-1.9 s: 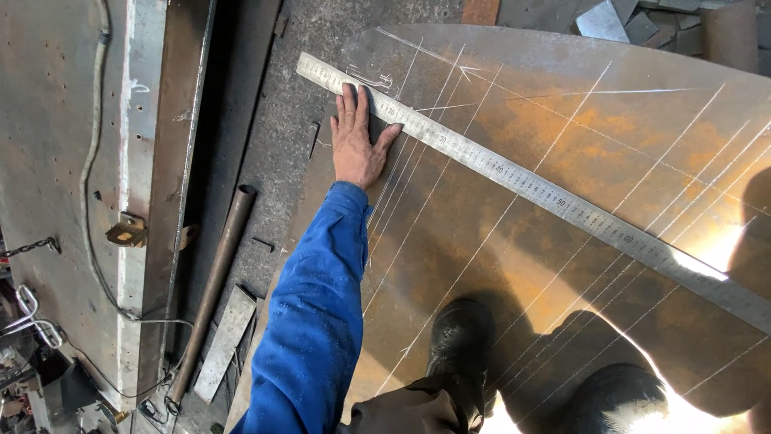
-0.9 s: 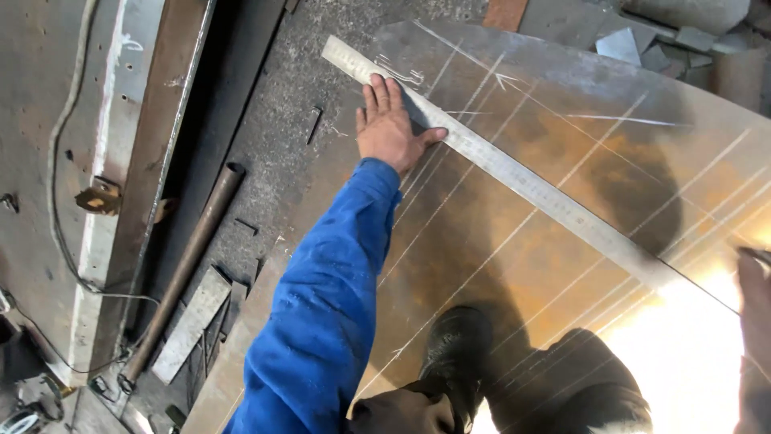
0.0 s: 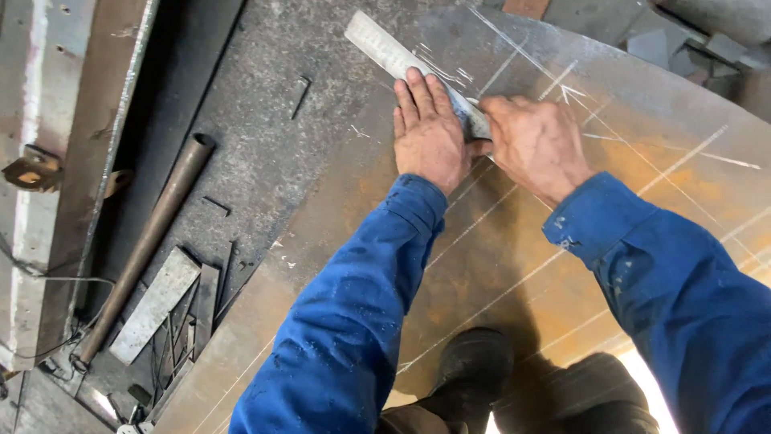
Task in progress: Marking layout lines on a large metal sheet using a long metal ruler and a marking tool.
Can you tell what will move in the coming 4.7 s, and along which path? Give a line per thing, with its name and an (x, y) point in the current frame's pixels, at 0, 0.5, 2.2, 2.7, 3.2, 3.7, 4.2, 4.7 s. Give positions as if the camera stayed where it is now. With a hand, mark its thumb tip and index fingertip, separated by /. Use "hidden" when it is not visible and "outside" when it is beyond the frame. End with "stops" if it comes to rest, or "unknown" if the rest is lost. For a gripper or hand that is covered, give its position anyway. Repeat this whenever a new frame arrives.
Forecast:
long steel ruler: (472, 121) (575, 211) (577, 282) (605, 294) (638, 309) (638, 301) (632, 271) (697, 276)
white chalk marking tool: (477, 102) (625, 227) outside outside outside outside outside outside
left hand: (488, 145)/(424, 74) (492, 147)/(427, 73) (400, 114)/(385, 105) unknown
right hand: (489, 118)/(488, 109) (644, 248)/(637, 233) outside outside outside outside outside outside

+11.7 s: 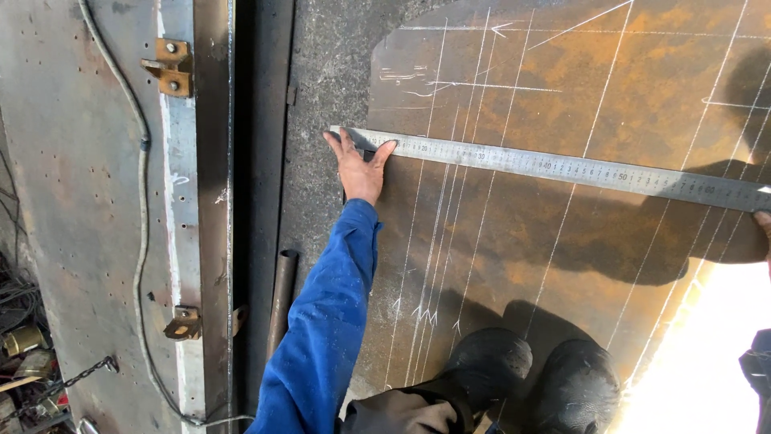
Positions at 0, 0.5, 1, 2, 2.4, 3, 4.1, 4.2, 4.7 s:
long steel ruler: (578, 171) (574, 171) (541, 170) (550, 163) (560, 168) (604, 182) (695, 212) (699, 214) (659, 226)
white chalk marking tool: hidden hidden hidden (413, 127) (413, 128) (679, 173) outside outside outside
left hand: (394, 144)/(338, 129) (393, 143)/(338, 130) (416, 150)/(349, 132) (417, 148)/(348, 129) (418, 151)/(348, 130) (415, 154)/(357, 132) (396, 161)/(341, 133) (392, 163)/(337, 135) (365, 166)/(312, 140)

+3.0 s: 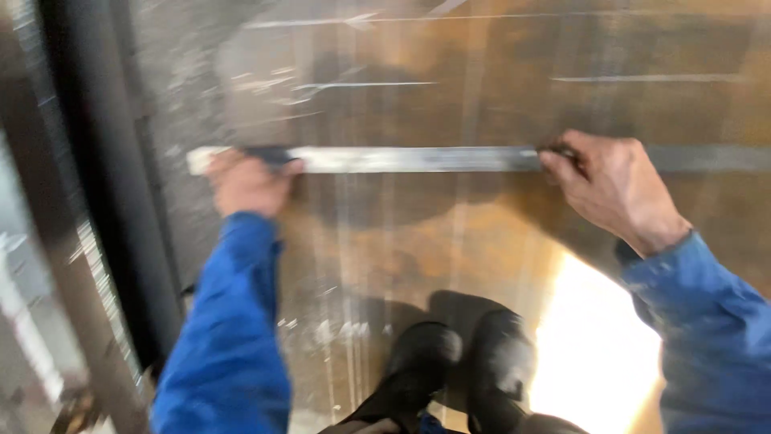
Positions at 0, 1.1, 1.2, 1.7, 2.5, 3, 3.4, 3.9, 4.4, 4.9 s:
long steel ruler: (494, 159) (567, 165) (569, 166) (542, 179) (567, 168) (620, 167) (594, 231) (576, 317) (524, 350) (537, 390)
white chalk marking tool: (554, 152) (681, 144) (753, 145) (731, 169) (691, 215) (628, 342) (503, 359) (426, 407) outside outside
left hand: (306, 163)/(231, 148) (288, 171)/(212, 150) (284, 173)/(209, 152) (255, 178)/(180, 160) (282, 175)/(199, 158) (283, 206)/(224, 180) (266, 329)/(210, 310) (296, 381)/(260, 354) (295, 353)/(273, 335) (290, 384)/(281, 372)
right hand: (552, 157)/(558, 155) (696, 142)/(704, 131) (769, 143)/outside outside (715, 228)/(710, 209) (635, 334)/(626, 331) (503, 375)/(490, 361) (415, 423)/(408, 389) outside outside

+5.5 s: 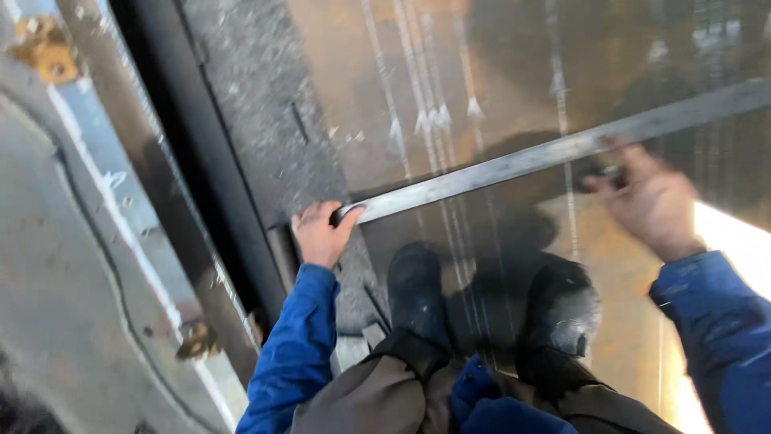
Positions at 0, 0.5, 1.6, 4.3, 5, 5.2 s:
long steel ruler: (566, 148) (540, 191) (517, 253) (680, 314) (513, 336) (514, 343)
white chalk marking tool: (606, 177) (633, 185) (629, 241) hidden (629, 326) (626, 322)
left hand: (358, 212)/(338, 209) (368, 230)/(347, 226) (372, 335)/(352, 311) (344, 316)/(350, 304) (336, 342)/(329, 331) (356, 352)/(350, 340)
right hand: (586, 184)/(606, 151) (608, 195)/(631, 176) (608, 250)/(633, 240) (606, 337)/(628, 306) (606, 342)/(631, 324) (615, 348)/(637, 328)

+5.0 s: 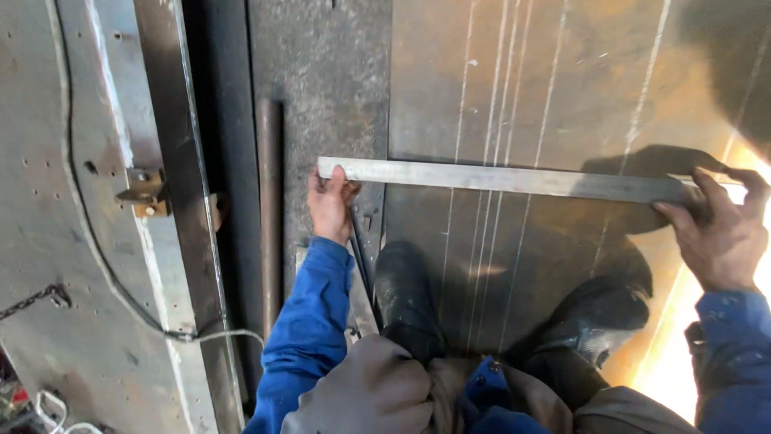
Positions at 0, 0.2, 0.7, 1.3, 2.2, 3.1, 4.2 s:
long steel ruler: (554, 183) (548, 200) (548, 201) (549, 200) (530, 199) (499, 195) (637, 213)
white chalk marking tool: (696, 186) (681, 196) (705, 204) (706, 205) (544, 177) (475, 175) (746, 199)
left hand: (337, 169)/(329, 161) (355, 189)/(350, 182) (361, 189)/(354, 182) (361, 187)/(354, 180) (384, 190)/(391, 192) (387, 189)/(392, 190) (380, 188)/(382, 198)
right hand: (659, 206)/(698, 184) (656, 228)/(693, 202) (658, 225)/(690, 206) (664, 227)/(691, 210) (523, 173)/(527, 166) (490, 184)/(483, 177) (769, 209)/(766, 205)

